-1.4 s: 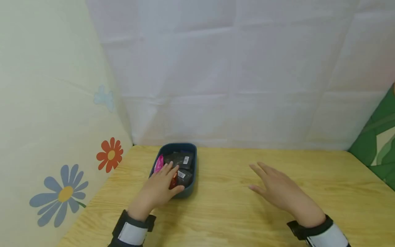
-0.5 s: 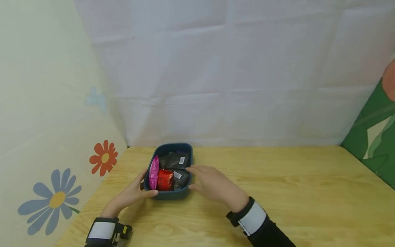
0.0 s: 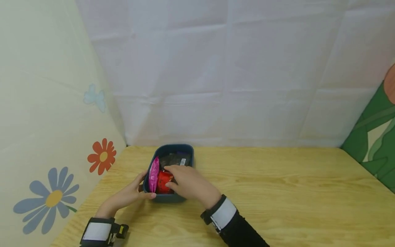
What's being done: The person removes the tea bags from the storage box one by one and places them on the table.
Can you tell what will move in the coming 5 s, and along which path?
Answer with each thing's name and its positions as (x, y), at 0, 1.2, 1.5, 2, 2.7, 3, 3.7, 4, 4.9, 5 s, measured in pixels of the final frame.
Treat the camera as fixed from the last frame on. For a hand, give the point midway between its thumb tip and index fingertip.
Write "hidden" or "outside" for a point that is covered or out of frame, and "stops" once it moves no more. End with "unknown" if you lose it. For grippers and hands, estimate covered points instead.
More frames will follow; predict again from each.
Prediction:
pink tea packet: (154, 174) (152, 174) (153, 170) (151, 165) (179, 144) (191, 144) (207, 154) (208, 159) stops
right hand: (173, 177) (162, 171) (164, 169) (164, 161) (194, 142) (206, 141) (223, 151) (223, 156) (222, 151) (219, 149)

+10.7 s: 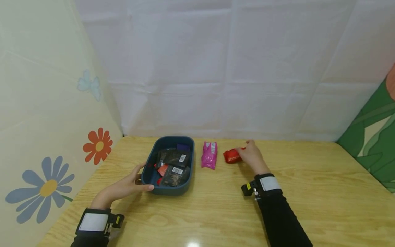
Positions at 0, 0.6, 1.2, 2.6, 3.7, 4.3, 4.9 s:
black tea sachet with barcode: (178, 158) (178, 158) (178, 158) (171, 160) (199, 147) (220, 149) (233, 151)
right hand: (251, 144) (240, 137) (195, 146) (178, 164) (207, 149) (226, 150) (240, 152)

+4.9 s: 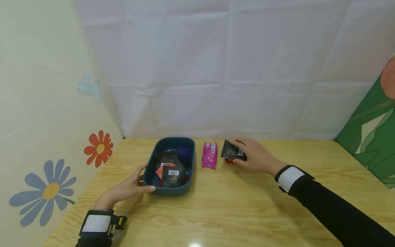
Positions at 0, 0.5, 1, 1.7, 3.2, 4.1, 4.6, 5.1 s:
black tea sachet with barcode: (233, 151) (249, 154) (262, 156) (260, 160) stops
right hand: (240, 152) (256, 154) (269, 156) (267, 160) (252, 151) (225, 147) (213, 146) (197, 155)

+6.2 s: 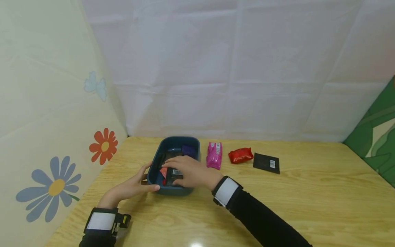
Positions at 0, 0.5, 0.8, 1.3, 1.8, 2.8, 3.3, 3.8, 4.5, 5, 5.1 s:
black tea sachet with barcode: (175, 176) (173, 177) (173, 177) (173, 176) (174, 168) (195, 147) (209, 150) (224, 153) (238, 152) (251, 156) (254, 157)
right hand: (176, 176) (177, 177) (178, 176) (178, 172) (182, 168) (206, 149) (218, 151) (229, 151) (247, 153) (260, 155) (263, 156)

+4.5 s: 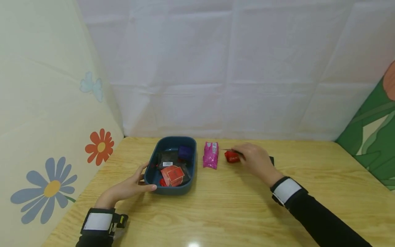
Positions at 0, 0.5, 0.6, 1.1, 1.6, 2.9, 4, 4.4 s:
black tea sachet with barcode: (235, 152) (247, 155) (250, 156) (261, 156) (274, 157) (287, 166) (288, 171) (288, 171)
right hand: (243, 152) (256, 154) (258, 155) (270, 156) (283, 158) (293, 169) (283, 158) (258, 153)

